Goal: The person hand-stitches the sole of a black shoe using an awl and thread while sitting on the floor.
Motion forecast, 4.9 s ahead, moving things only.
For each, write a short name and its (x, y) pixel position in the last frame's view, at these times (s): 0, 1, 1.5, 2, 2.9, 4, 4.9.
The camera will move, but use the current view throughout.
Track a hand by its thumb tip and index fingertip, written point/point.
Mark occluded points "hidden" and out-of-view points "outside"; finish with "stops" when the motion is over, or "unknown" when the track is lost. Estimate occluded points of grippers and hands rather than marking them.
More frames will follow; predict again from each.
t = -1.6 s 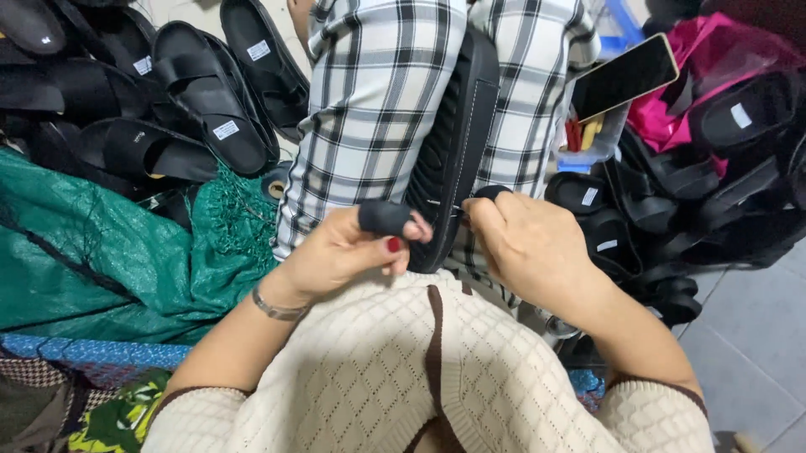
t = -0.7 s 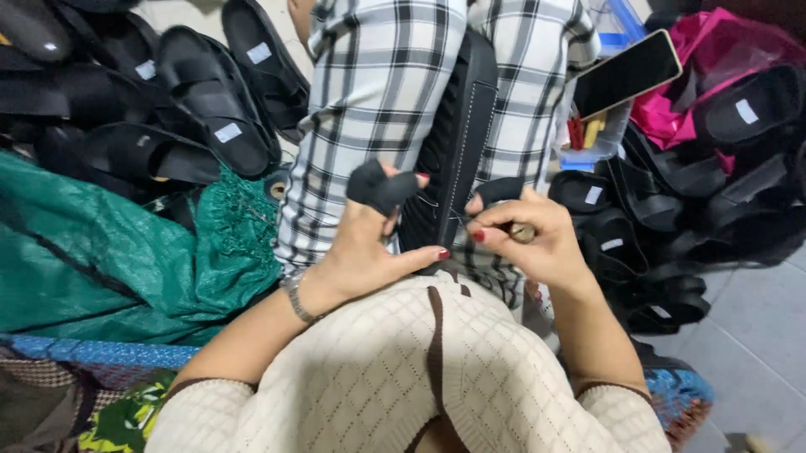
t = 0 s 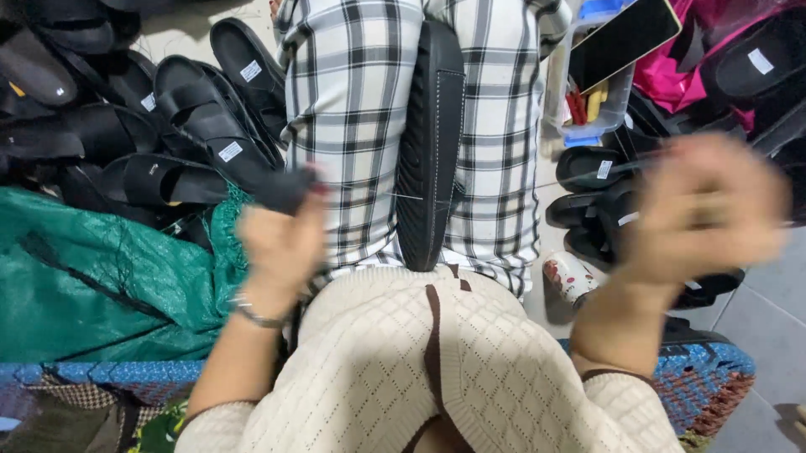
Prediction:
stitching awl with wooden handle: (708, 209) (490, 183) (490, 199) (486, 195) (440, 190) (490, 218) (469, 220)
thin stitching thread: (408, 196) (429, 213) (402, 207) (400, 205) (409, 201) (433, 196) (412, 196)
left hand: (320, 198)/(310, 218) (398, 266)/(365, 288) (392, 231)/(358, 111) (429, 244)/(416, 130) (399, 213)/(399, 191) (430, 238)/(401, 168) (397, 205)/(395, 184)
right hand: (680, 161)/(698, 169) (453, 174)/(459, 182) (484, 216)/(448, 190) (494, 218)/(446, 184) (456, 198)/(452, 189) (453, 215)/(456, 203) (484, 224)/(465, 207)

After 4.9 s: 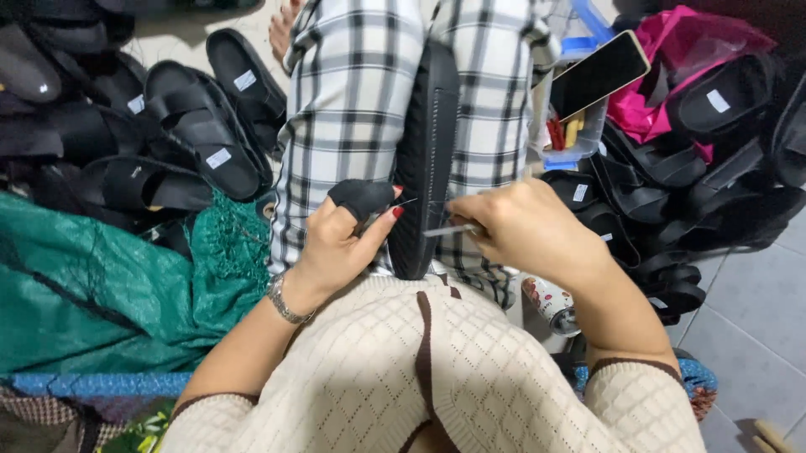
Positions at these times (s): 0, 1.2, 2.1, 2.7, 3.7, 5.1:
stitching awl with wooden handle: (463, 228) (485, 174) (475, 192) (434, 194) (436, 194) (457, 223)
thin stitching thread: (411, 201) (415, 207) (395, 202) (389, 209) (407, 197) (425, 209)
left hand: (396, 209)/(396, 188) (398, 250)/(361, 263) (400, 243)/(410, 124) (410, 247)/(410, 140) (392, 204)/(401, 188) (406, 221)/(402, 197)
right hand: (477, 233)/(460, 214) (451, 165)/(451, 177) (476, 207)/(438, 183) (455, 214)/(428, 187) (462, 204)/(439, 190) (480, 200)/(467, 190)

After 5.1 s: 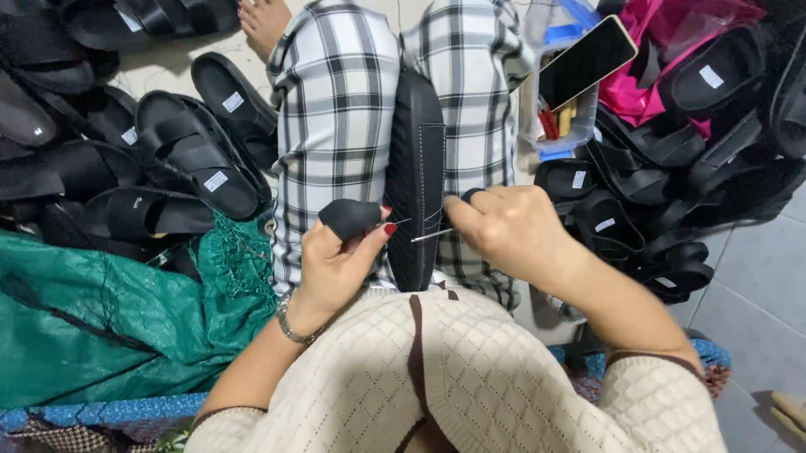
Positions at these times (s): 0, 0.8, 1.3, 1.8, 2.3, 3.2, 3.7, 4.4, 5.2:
stitching awl with wooden handle: (446, 232) (512, 217) (531, 143) (476, 201) (468, 206) (424, 201) (506, 237) (449, 230) (501, 222)
thin stitching thread: (413, 220) (417, 221) (400, 221) (391, 215) (385, 219) (392, 206) (444, 223) (399, 207) (400, 213)
left hand: (395, 233)/(389, 210) (389, 263)/(396, 254) (334, 267)/(329, 287) (396, 260)/(387, 139) (414, 255)/(401, 141) (384, 222)/(384, 202) (410, 246)/(373, 185) (397, 231)/(381, 190) (382, 281)/(398, 268)
right hand: (467, 207)/(453, 198) (474, 233)/(462, 244) (493, 147)/(491, 136) (470, 216)/(436, 194) (475, 228)/(428, 193) (438, 207)/(436, 198) (517, 247)/(489, 207) (471, 207)/(450, 191) (470, 232)/(469, 233)

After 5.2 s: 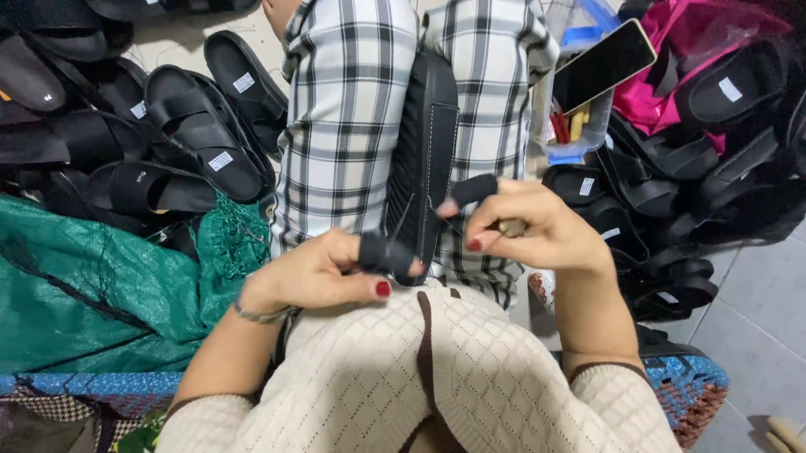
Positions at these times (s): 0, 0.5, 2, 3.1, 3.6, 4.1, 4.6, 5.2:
stitching awl with wooden handle: (510, 226) (520, 159) (442, 189) (498, 215) (453, 222) (483, 212) (524, 164) (480, 187)
thin stitching thread: (411, 211) (414, 209) (400, 211) (428, 198) (412, 195) (431, 193) (419, 192) (397, 194)
left hand: (389, 277)/(405, 266) (361, 268)/(340, 279) (382, 228)/(370, 214) (436, 243)/(397, 155) (397, 212)/(385, 177) (385, 217)/(355, 214) (399, 229)/(356, 242) (341, 196)/(305, 94)
right hand: (479, 235)/(478, 236) (478, 157)/(484, 146) (458, 203)/(450, 183) (461, 229)/(459, 226) (468, 184)/(457, 180) (462, 206)/(465, 168) (476, 152)/(473, 165) (475, 205)/(444, 178)

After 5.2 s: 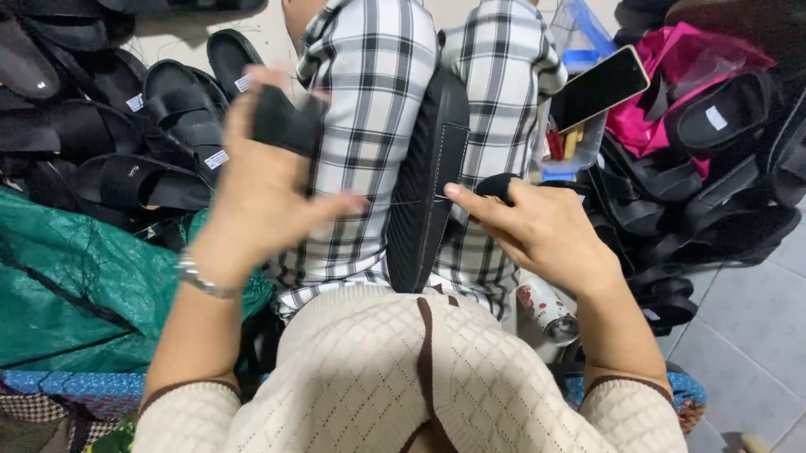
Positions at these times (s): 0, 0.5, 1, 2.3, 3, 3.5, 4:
stitching awl with wooden handle: (489, 199) (490, 198) (446, 194) (510, 212) (515, 245) (735, 178) (551, 198)
thin stitching thread: (405, 201) (407, 203) (399, 207) (440, 200) (449, 206) (436, 198) (442, 204)
left hand: (349, 200)/(321, 95) (417, 244)/(429, 131) (420, 244)/(409, 155) (442, 251)/(407, 162) (447, 248)/(424, 176) (235, 140)/(217, 143) (407, 255)/(428, 207)
right hand: (482, 216)/(454, 187) (491, 218)/(451, 185) (464, 214)/(447, 187) (460, 223)/(462, 209) (499, 254)/(492, 243) (707, 153)/(732, 122) (510, 221)/(506, 218)

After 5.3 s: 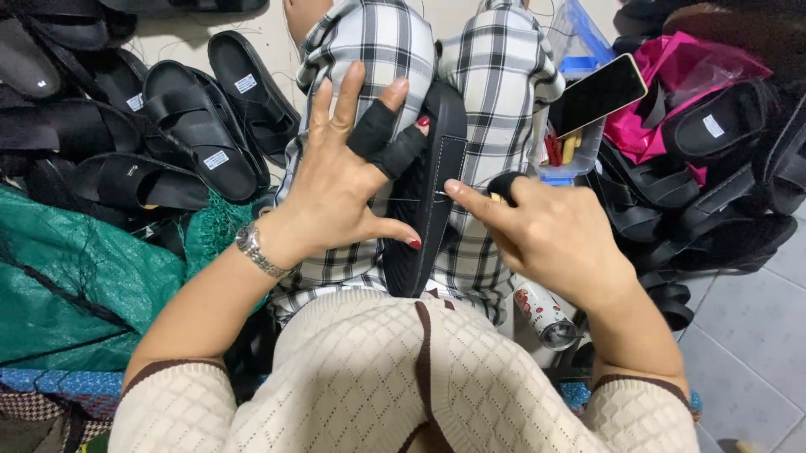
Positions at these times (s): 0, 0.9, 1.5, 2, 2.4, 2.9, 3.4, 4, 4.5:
stitching awl with wooden handle: (494, 199) (452, 190) (453, 198) (523, 205) (488, 200) (442, 196) (448, 192) (504, 228) (477, 237)
thin stitching thread: (405, 200) (417, 196) (418, 195) (414, 208) (405, 201) (400, 204) (422, 194) (437, 197) (446, 199)
left hand: (414, 244)/(431, 127) (407, 206)/(406, 185) (407, 209)/(410, 186) (370, 214)/(370, 187) (406, 246)/(390, 130) (414, 237)/(403, 157) (414, 216)/(412, 194) (415, 242)/(399, 167) (412, 224)/(408, 181)
right hand: (493, 216)/(453, 183) (472, 198)/(462, 190) (477, 208)/(455, 184) (536, 220)/(502, 183) (494, 218)/(453, 186) (468, 211)/(451, 184) (466, 198)/(459, 191) (466, 225)/(474, 194) (490, 228)/(498, 218)

